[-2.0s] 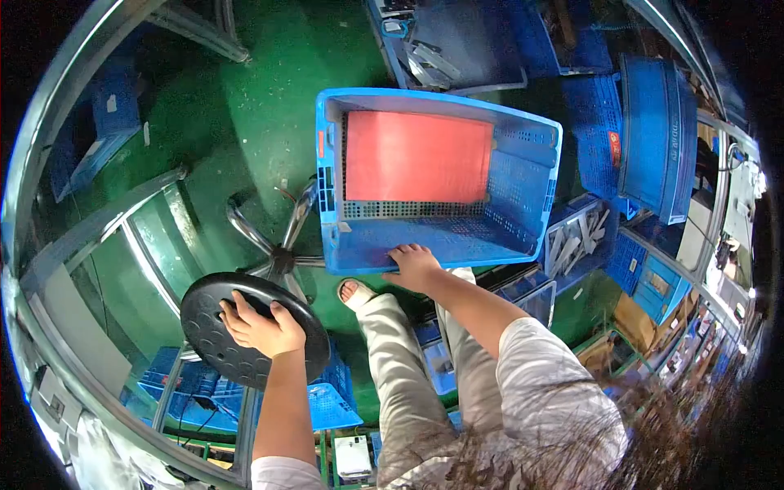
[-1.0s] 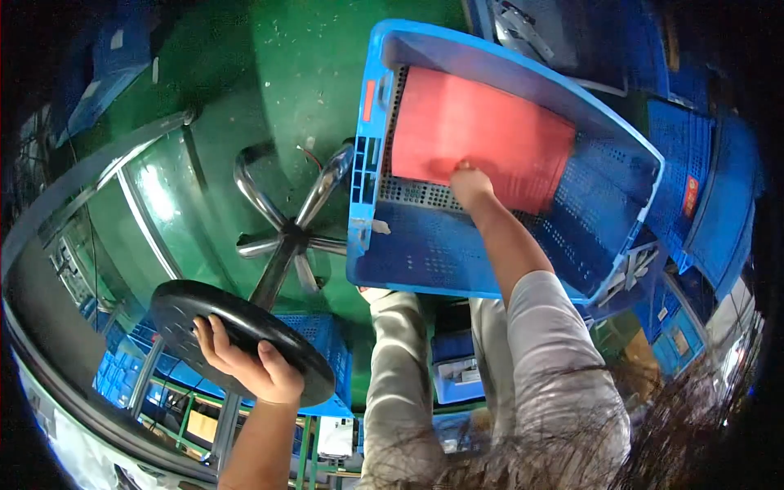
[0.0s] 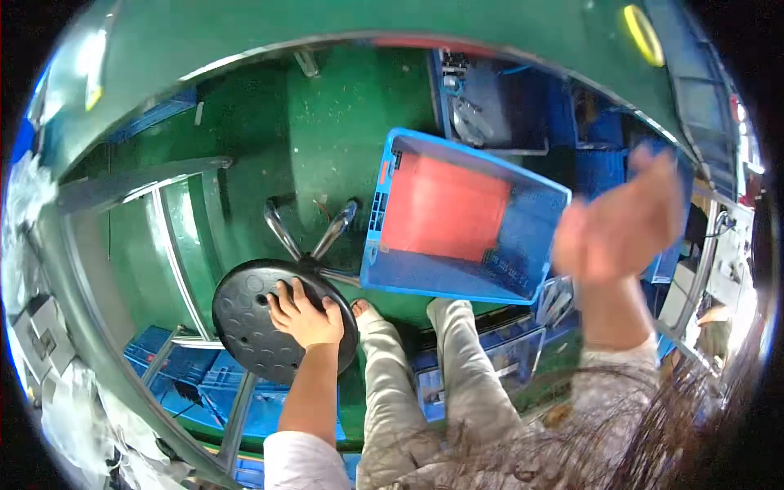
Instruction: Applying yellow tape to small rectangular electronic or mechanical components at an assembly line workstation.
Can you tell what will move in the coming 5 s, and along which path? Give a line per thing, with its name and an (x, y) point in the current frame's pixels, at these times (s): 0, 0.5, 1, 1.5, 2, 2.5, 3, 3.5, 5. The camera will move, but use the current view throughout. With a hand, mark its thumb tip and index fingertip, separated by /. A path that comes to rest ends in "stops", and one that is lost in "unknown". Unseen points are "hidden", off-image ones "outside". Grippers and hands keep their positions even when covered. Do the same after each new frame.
black round stool: (284, 321) (284, 322) (298, 321) (305, 324) (305, 324) (305, 324) (305, 324) hidden hidden
left hand: (323, 299)/(292, 279) (331, 292)/(299, 273) (259, 266)/(236, 263) (255, 52)/(239, 1) (278, 81)/(252, 15) (308, 101)/(281, 36) (262, 158)/(326, 93) (253, 167)/(310, 112) (252, 106)/(305, 34)
right hand: (572, 187)/(590, 177) (434, 15)/outside (429, 33)/outside (406, 42)/outside (410, 62)/outside (434, 88)/(434, 20) (457, 121)/(453, 47) (442, 109)/(441, 34) (443, 38)/outside

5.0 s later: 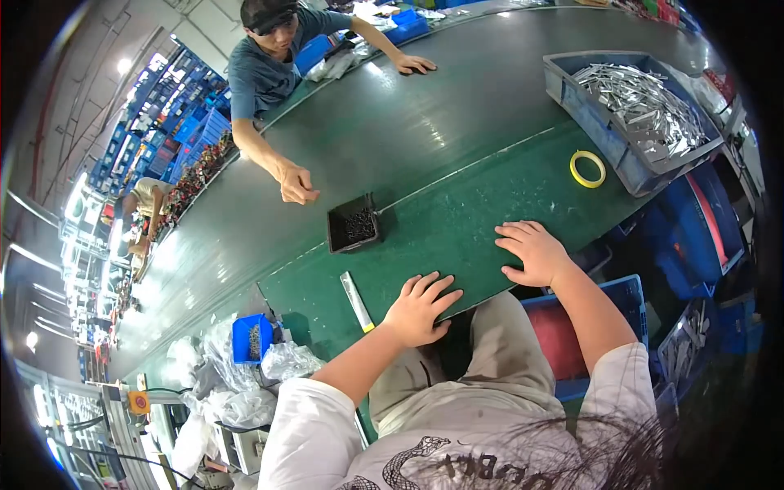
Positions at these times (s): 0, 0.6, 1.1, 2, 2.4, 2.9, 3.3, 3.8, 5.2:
small black parts bin: (353, 224) (352, 221) (381, 256) stops
yellow tape roll: (588, 169) (588, 169) (588, 169) (588, 169) (588, 169) (588, 169) (588, 169) (588, 169) (569, 176)
flat gray metal strip: hidden hidden hidden hidden hidden hidden hidden (653, 123) (432, 296)
left hand: (446, 324)/(460, 292) (365, 247)/(361, 237) (427, 315)/(428, 304) (483, 405)/(481, 403) (454, 360)/(451, 357) (380, 335)/(375, 339) (340, 314)/(324, 309) (340, 312)/(326, 304) (437, 318)/(420, 306)
right hand: (508, 270)/(500, 243) (507, 264)/(501, 239) (513, 263)/(504, 238) (540, 283)/(530, 252) (515, 272)/(502, 244) (506, 261)/(507, 246) (654, 134)/(662, 129) (652, 120)/(659, 116) (561, 184)/(571, 169)

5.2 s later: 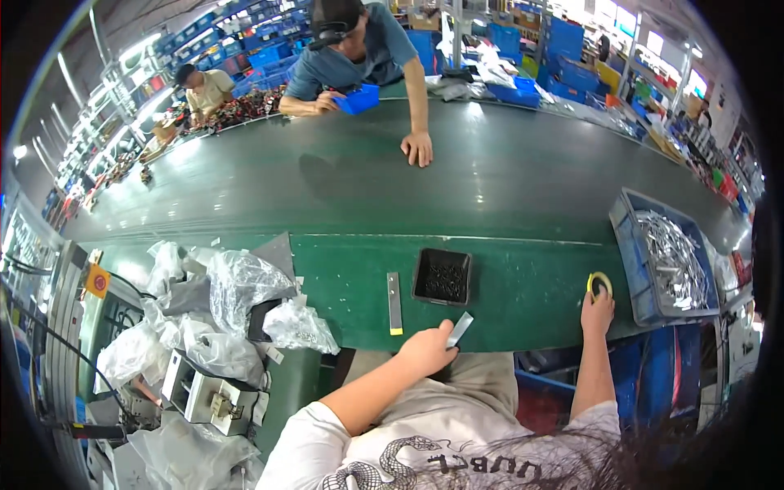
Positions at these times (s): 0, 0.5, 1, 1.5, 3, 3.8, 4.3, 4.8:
yellow tape roll: (599, 287) (600, 290) (480, 376) (478, 382) (486, 389) (485, 379) stops
flat gray metal strip: (459, 330) (463, 334) (457, 332) (457, 332) (459, 330) (462, 372) stops
left hand: (455, 350)/(443, 333) (459, 349)/(456, 337) (448, 394)/(455, 367) (453, 392)/(459, 383) (459, 341)/(456, 322) (462, 380)/(467, 372) stops
right hand: (591, 290)/(602, 282) (597, 301)/(597, 302) (484, 407)/(491, 396) (471, 415)/(478, 406) (477, 389)/(478, 389) (472, 378)/(475, 380) stops

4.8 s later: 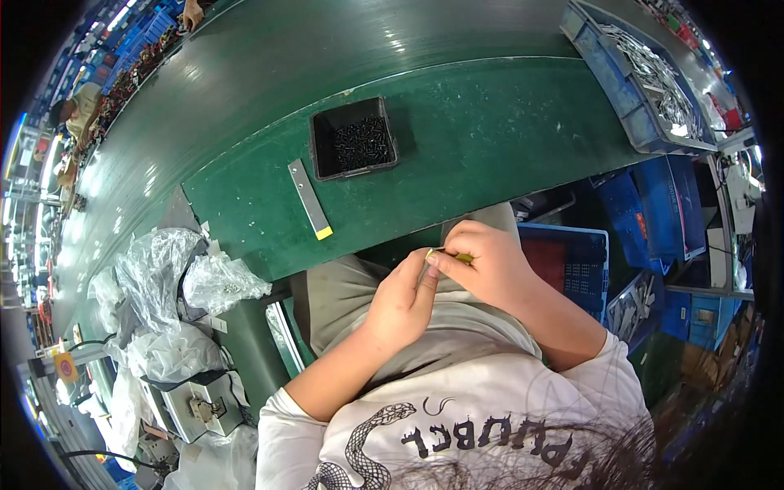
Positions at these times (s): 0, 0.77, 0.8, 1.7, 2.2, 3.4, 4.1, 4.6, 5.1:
yellow tape roll: (459, 257) (454, 271) (454, 271) (459, 274) (464, 274) (463, 269) (461, 271) (465, 272) (470, 279)
flat gray metal strip: (430, 258) (429, 263) (429, 263) (428, 270) (430, 270) (434, 269) (432, 268) (424, 275) (427, 286)
left hand: (436, 272)/(438, 256) (428, 265)/(433, 269) (427, 266)/(434, 269) (423, 269)/(437, 264) (431, 276)/(440, 268) (437, 272)/(445, 272) (423, 266)/(438, 282) (406, 261)/(431, 279) (408, 272)/(433, 289)
right hand: (436, 259)/(449, 260) (434, 272)/(444, 270) (435, 273)/(444, 271) (447, 281)/(446, 277) (448, 279)/(449, 274) (450, 271)/(458, 270) (446, 274)/(454, 274) (448, 274)/(451, 271) (455, 285)/(454, 279)

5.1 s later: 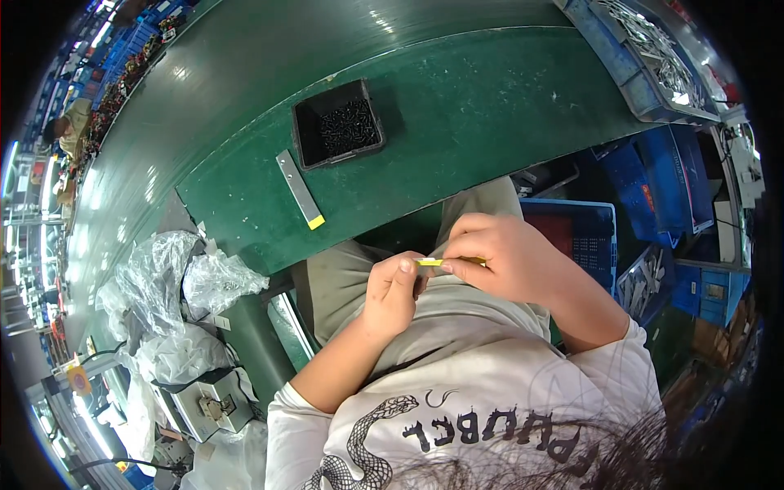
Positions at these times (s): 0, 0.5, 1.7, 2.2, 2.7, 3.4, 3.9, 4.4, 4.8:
yellow tape roll: (468, 261) (469, 263) (464, 266) (469, 265) hidden hidden (443, 228) (455, 241) (447, 230)
flat gray metal strip: (424, 269) (424, 268) (429, 304) (436, 309) (443, 312) (428, 258) (410, 235) (412, 244) (414, 252)
left hand: (402, 257)/(431, 272) (406, 256)/(430, 269) (414, 283)/(436, 312) (430, 294)/(453, 315) (443, 302)/(451, 310) (428, 260)/(429, 258) (410, 241)/(416, 243) (430, 238)/(426, 237) (411, 254)/(411, 253)
right hand: (452, 268)/(451, 262) (455, 274)/(459, 269) (462, 299)/(454, 290) (460, 301)/(451, 293) (459, 300)/(453, 288) (449, 262)/(447, 254) (444, 240)/(440, 225) (449, 248)/(464, 245) (435, 258)/(456, 252)

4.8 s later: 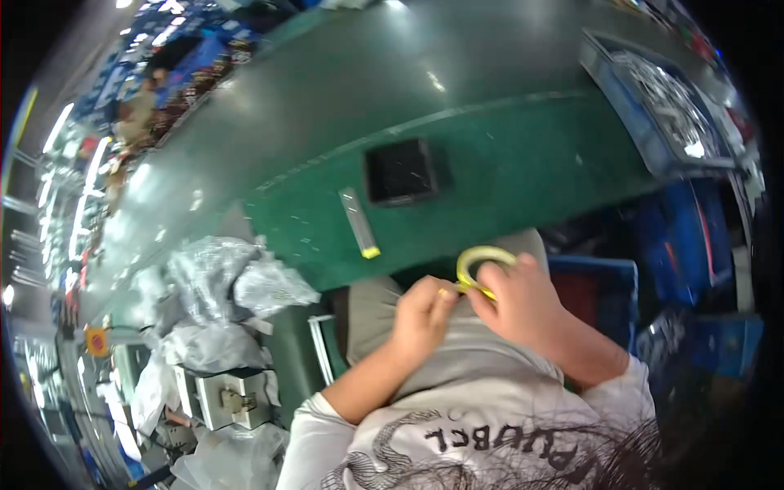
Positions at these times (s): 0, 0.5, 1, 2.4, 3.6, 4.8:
yellow tape roll: (488, 272) (504, 277) (509, 274) (496, 282) (484, 251) hidden
flat gray metal strip: (458, 289) (459, 297) (462, 293) (458, 312) (453, 257) (432, 166)
left hand: (455, 290)/(454, 290) (455, 294)/(460, 301) (454, 291)/(461, 295) (475, 324)/(458, 298) (449, 258)/(452, 257) (431, 164)/(426, 179)
right hand: (475, 294)/(492, 291) (485, 303)/(504, 303) (486, 299)/(506, 300) (482, 317)/(500, 304) (472, 275)/(464, 261) (471, 169)/(450, 166)

